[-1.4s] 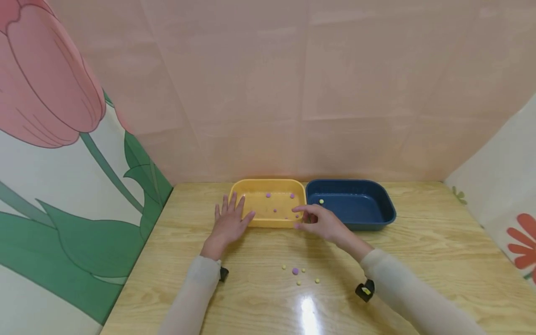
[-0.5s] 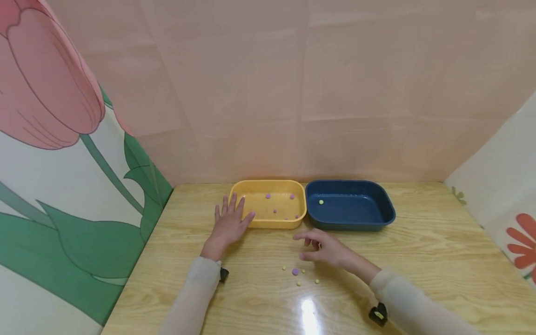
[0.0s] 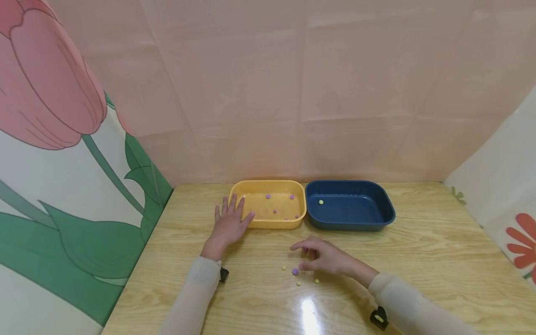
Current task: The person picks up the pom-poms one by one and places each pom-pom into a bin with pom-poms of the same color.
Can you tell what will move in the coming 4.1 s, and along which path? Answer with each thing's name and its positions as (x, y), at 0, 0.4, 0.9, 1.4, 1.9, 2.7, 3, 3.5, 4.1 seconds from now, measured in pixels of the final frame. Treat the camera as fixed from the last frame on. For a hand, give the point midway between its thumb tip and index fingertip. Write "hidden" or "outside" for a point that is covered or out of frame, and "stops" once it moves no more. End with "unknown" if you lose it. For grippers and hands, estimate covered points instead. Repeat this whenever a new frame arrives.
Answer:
purple pom-pom: (296, 272) (296, 272) (296, 272) (297, 273) (296, 266) (295, 235) (294, 224) (291, 210) (290, 201)
right hand: (305, 259) (304, 265) (305, 272) (305, 275) (304, 267) (303, 237) (302, 226) (299, 212) (298, 202)

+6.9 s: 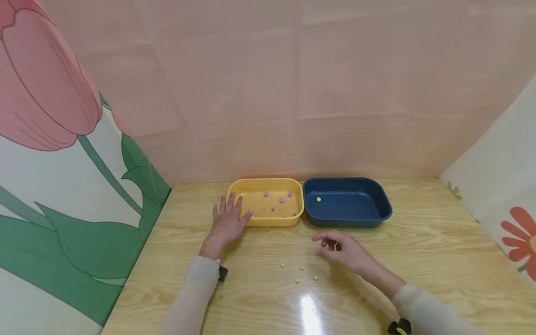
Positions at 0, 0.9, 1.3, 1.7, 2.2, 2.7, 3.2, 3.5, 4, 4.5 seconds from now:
small yellow pom-pom: (316, 277) (316, 277) (316, 277) (316, 277) (315, 276) (318, 260) (321, 238) (325, 225) (332, 209) (338, 201)
right hand: (325, 246) (327, 267) (325, 273) (323, 279) (324, 278) (328, 261) (332, 240) (335, 227) (342, 210) (346, 201)

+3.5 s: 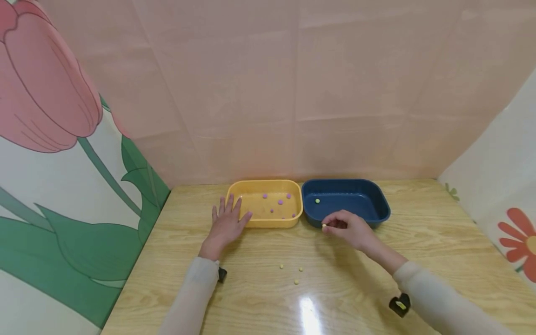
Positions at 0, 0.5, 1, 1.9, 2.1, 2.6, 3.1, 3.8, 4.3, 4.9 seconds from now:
small yellow pom-pom: (324, 225) (331, 210) (336, 202) (316, 213) stops
right hand: (334, 228) (340, 211) (345, 202) (350, 194) (351, 193) (346, 203) (336, 219) (324, 237) (315, 253) (310, 264)

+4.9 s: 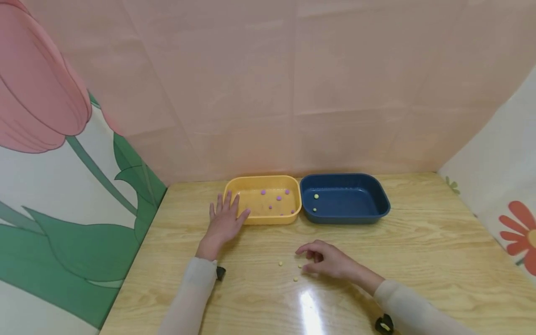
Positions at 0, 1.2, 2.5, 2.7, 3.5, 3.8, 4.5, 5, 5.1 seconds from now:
small yellow pom-pom: (300, 266) (299, 269) (304, 257) (305, 253) (311, 242) (313, 235) (323, 218) (331, 205) (332, 203)
right hand: (310, 262) (309, 271) (315, 258) (316, 254) (321, 244) (324, 237) (333, 219) (340, 206) (341, 203)

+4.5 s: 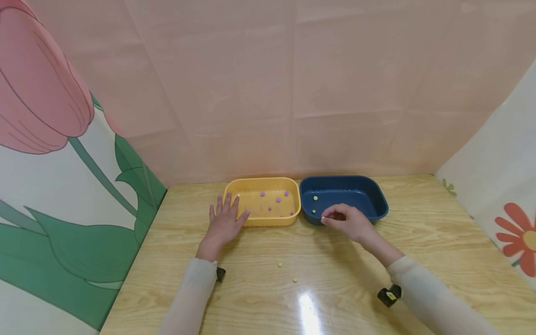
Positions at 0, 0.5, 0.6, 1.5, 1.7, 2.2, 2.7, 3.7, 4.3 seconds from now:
small yellow pom-pom: (322, 219) (330, 206) (331, 204) (333, 194) (334, 194) (335, 210) hidden hidden hidden
right hand: (333, 220) (339, 207) (340, 205) (343, 195) (343, 194) (345, 189) (341, 191) (330, 216) (324, 235)

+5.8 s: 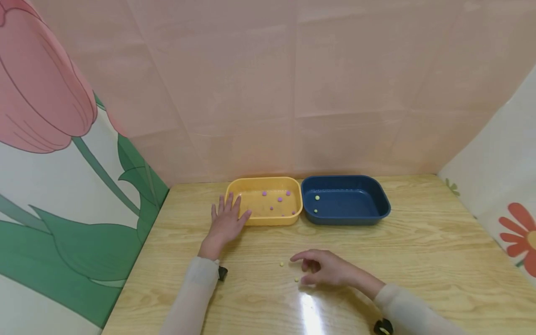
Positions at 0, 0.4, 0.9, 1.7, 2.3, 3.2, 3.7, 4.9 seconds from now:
small yellow pom-pom: (296, 279) (296, 279) (296, 279) (298, 282) (301, 271) (307, 255) (311, 245) (329, 213)
right hand: (306, 271) (305, 276) (304, 281) (308, 284) (311, 274) (319, 256) (322, 246) (339, 214)

